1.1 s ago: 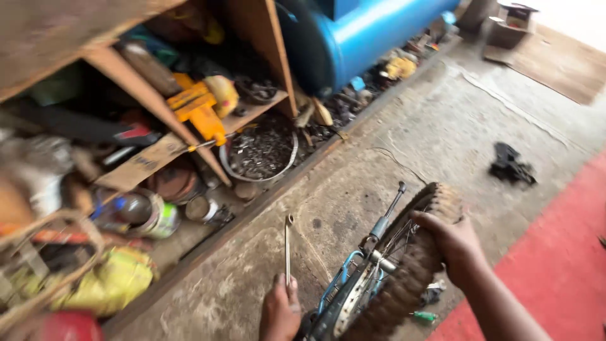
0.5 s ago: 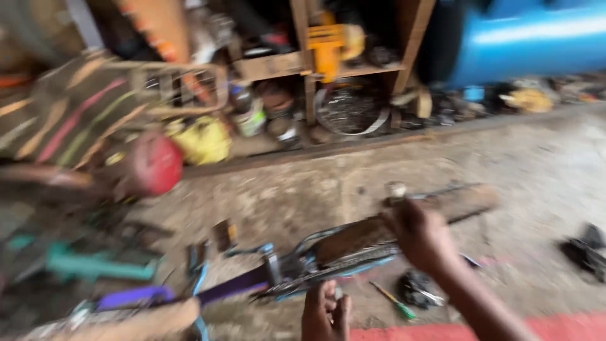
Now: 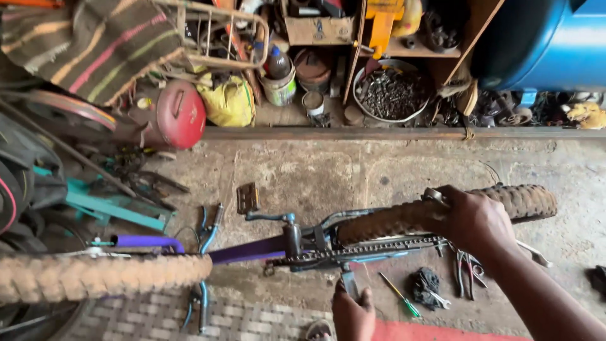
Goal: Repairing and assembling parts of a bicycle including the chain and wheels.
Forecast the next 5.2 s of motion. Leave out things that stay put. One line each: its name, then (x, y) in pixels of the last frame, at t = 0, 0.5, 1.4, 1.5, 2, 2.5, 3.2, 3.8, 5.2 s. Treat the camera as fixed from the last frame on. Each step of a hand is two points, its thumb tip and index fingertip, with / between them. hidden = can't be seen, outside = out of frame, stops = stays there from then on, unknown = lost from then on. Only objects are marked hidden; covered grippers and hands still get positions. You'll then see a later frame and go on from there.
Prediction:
silver ring wrench: (488, 227) (529, 202) (500, 146) (542, 121) (466, 222) (488, 248) (472, 226) (561, 176) hidden
bicycle pedal with blue crank: (348, 283) (372, 273) (375, 282) (375, 285) (320, 286) (269, 278) (299, 262) (271, 281) (285, 283)
bicycle rear wheel: (445, 220) (514, 207) (466, 224) (458, 200) (471, 197) (471, 196) (506, 226) (498, 234) (457, 162)
left hand: (373, 293)/(349, 278) (384, 278)/(377, 279) (379, 284)/(368, 274) (378, 287)/(366, 277) (327, 287)/(312, 280) (280, 278)/(266, 280) (311, 262)/(302, 256) (279, 278)/(265, 275) (296, 282)/(277, 276)
right hand: (420, 221)/(440, 205) (468, 202)/(482, 184) (477, 194)/(501, 169) (500, 167)/(509, 149) (472, 240)/(475, 243) (467, 244)/(471, 249) (472, 239)/(476, 241) (535, 204)/(567, 182) (539, 159)/(539, 146)

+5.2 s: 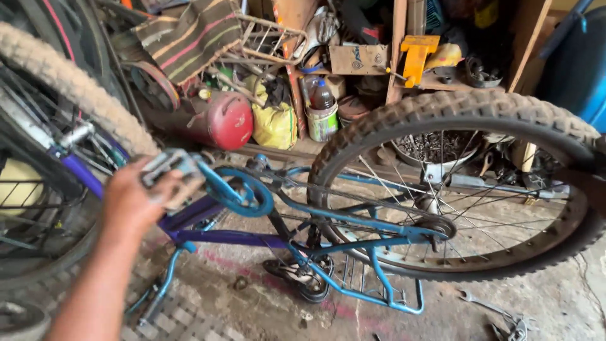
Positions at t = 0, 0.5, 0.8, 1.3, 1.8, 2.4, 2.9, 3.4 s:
silver ring wrench: hidden hidden hidden (407, 313) (396, 330) (390, 338) stops
bicycle pedal with blue crank: (173, 177) (182, 181) (181, 174) (178, 170) (179, 173) (168, 156) hidden hidden
bicycle rear wheel: (450, 188) (444, 189) (435, 191) stops
left hand: (184, 177)/(171, 170) (188, 176)/(179, 179) (186, 170)/(167, 168) (184, 168)/(165, 163) (184, 171)/(165, 167) (176, 157)/(157, 156) unknown

